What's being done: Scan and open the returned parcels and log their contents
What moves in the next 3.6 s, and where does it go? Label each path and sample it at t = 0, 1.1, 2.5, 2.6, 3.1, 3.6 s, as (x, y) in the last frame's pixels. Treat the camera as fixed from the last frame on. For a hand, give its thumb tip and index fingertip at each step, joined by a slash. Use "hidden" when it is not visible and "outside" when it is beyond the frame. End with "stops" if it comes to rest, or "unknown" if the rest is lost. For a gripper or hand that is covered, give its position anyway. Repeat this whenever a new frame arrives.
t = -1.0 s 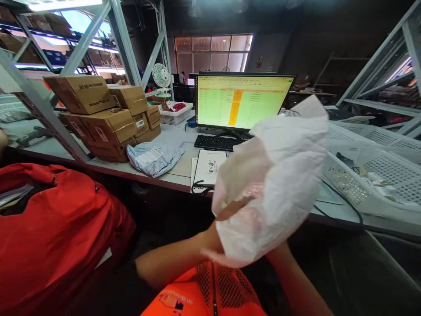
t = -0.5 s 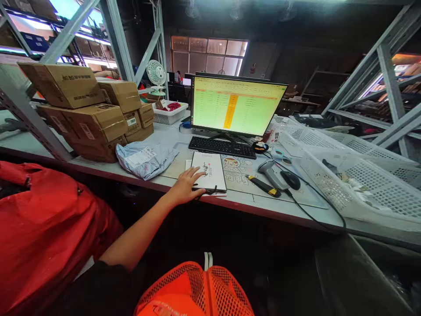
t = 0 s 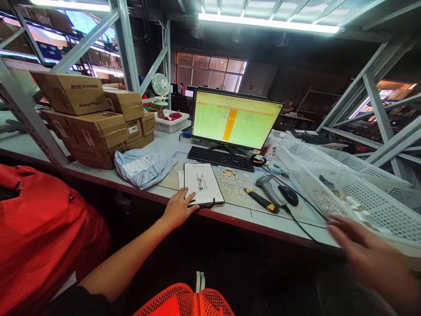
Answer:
white paper gift bag with black handles: (203, 184) (217, 162) (235, 174) (241, 175) (237, 187) (220, 185)
white and tan beauty envelope: (181, 179) (204, 194) (178, 174) (179, 173) (192, 176) (185, 178)
left hand: (196, 204)/(194, 192) (196, 212)/(195, 191) (166, 179)/(160, 176) (169, 178)/(162, 175) (187, 180)/(180, 171) (230, 218)/(222, 203)
right hand: (324, 223)/(324, 218) (239, 168)/(236, 164) (259, 181)/(261, 185) (268, 185)/(271, 189) (271, 223)/(270, 209) (222, 235)/(227, 209)

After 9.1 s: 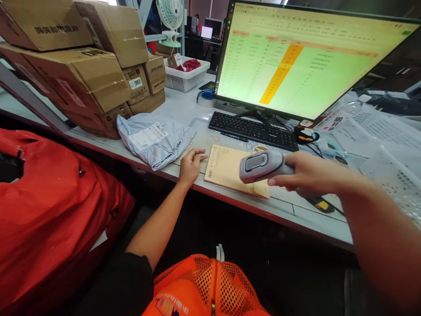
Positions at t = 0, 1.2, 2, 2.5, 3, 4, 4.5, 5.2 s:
white and tan beauty envelope: (234, 170) (234, 170) (256, 191) hidden hidden hidden hidden hidden
grey barcode scanner: (264, 165) (324, 172) (324, 172) (324, 172) (324, 172) (316, 170) (313, 156) (279, 165)
pale grey EMS mailer parcel: (155, 139) (155, 139) (155, 139) (155, 139) (160, 137) (213, 176) (206, 179) (205, 179)
left hand: (199, 154)/(205, 153) (216, 167)/(213, 157) (216, 163)/(211, 152) unknown
right hand: (259, 181)/(264, 175) (273, 149)/(274, 140) (287, 182)/(287, 183) unknown

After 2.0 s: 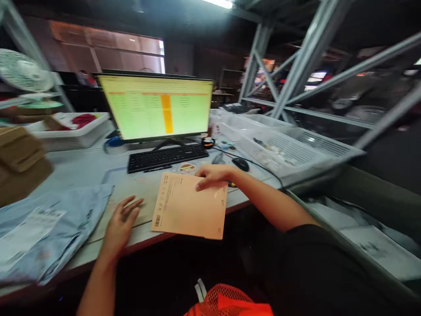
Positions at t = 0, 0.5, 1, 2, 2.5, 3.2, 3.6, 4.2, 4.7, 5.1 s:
grey barcode scanner: (219, 159) (219, 159) (219, 159) (221, 163) (200, 162) (181, 181) (224, 160) (229, 166) stops
pale grey EMS mailer parcel: (46, 233) (46, 233) (50, 220) (140, 222) (134, 231) (134, 231) (137, 230) (139, 224) (139, 226) (129, 205)

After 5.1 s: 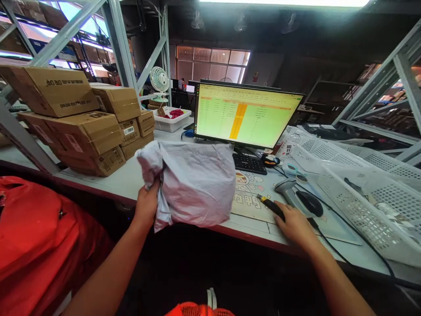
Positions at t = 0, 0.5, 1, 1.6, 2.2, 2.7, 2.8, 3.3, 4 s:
pale grey EMS mailer parcel: (191, 184) (204, 206) (198, 213) (200, 209) (189, 205) (190, 204) (191, 207) (192, 220) (190, 220)
black and yellow utility knife: (273, 208) (272, 193) (216, 213) (266, 200) (270, 209) stops
left hand: (161, 179)/(163, 185) (195, 189)/(196, 174) (193, 187)/(195, 186) (189, 188)/(187, 189) (199, 179)/(200, 181) (189, 162)/(190, 161) (181, 161)/(182, 159) (194, 188)/(197, 183) (201, 196)/(191, 193)
right hand: (275, 212)/(274, 202) (270, 194)/(268, 185) (221, 217)/(213, 207) (265, 202)/(266, 195) (193, 205)/(194, 204) (206, 235)/(216, 248) (212, 245)/(222, 259) (222, 242)/(221, 244) (218, 205)/(212, 200)

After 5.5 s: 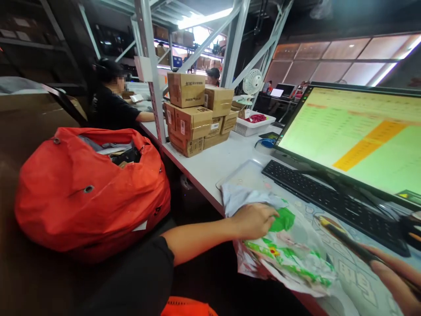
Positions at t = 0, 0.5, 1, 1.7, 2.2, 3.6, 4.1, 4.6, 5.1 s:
pale grey EMS mailer parcel: (273, 248) (275, 243) (276, 238) (261, 237) (257, 232) (258, 230) (266, 234) (275, 242) (267, 237)
black and yellow utility knife: hidden hidden (400, 304) outside outside outside outside (334, 259) (275, 213)
green and white plastic bag: (287, 240) (278, 225) (282, 227) (267, 225) (264, 217) (272, 216) (275, 218) (276, 219) (266, 219)
left hand: (273, 222)/(277, 218) (247, 205)/(252, 194) (273, 221)/(274, 208) (268, 195)/(269, 197) (264, 191)/(266, 192) (265, 192)/(267, 196) (266, 196)/(268, 197) (264, 197)/(263, 197) (260, 192)/(263, 192)

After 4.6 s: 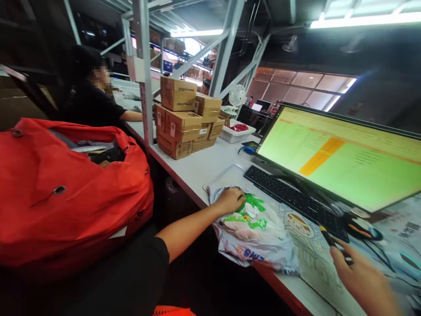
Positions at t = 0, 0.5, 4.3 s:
pale grey EMS mailer parcel: (253, 237) (247, 234) outside
black and yellow utility knife: (298, 243) (254, 208) (352, 279)
green and white plastic bag: (255, 216) (247, 217) outside
left hand: (245, 197)/(245, 197) (242, 192)/(244, 193) outside

